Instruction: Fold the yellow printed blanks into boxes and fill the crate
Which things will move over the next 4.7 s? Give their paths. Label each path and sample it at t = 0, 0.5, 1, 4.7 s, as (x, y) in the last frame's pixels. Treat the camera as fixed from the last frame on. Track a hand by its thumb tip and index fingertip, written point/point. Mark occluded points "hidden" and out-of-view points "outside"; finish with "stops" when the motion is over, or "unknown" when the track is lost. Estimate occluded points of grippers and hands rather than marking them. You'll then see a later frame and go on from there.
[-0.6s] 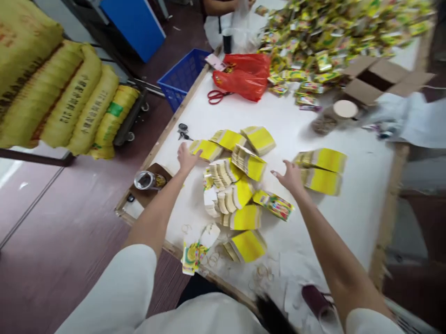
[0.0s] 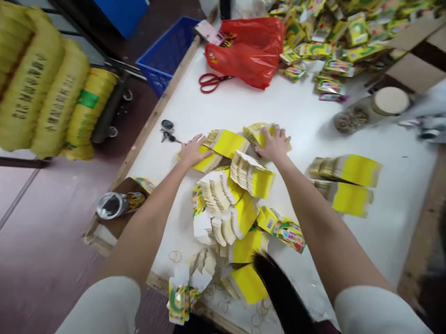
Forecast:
bundle of yellow box blanks: (204, 160) (215, 161) (250, 177) hidden
bundle of yellow box blanks: (227, 143) (241, 144) (289, 161) outside
bundle of yellow box blanks: (265, 137) (302, 156) (334, 199) hidden
bundle of yellow box blanks: (252, 174) (252, 174) (306, 203) outside
bundle of yellow box blanks: (219, 190) (219, 190) (262, 209) outside
bundle of yellow box blanks: (346, 170) (346, 170) (375, 179) hidden
bundle of yellow box blanks: (344, 198) (344, 198) (381, 226) hidden
left hand: (212, 152)/(207, 138) (230, 156)/(225, 143) (273, 183)/(267, 166) unknown
right hand: (254, 147)/(262, 128) (292, 157)/(313, 146) (324, 202)/(347, 198) outside

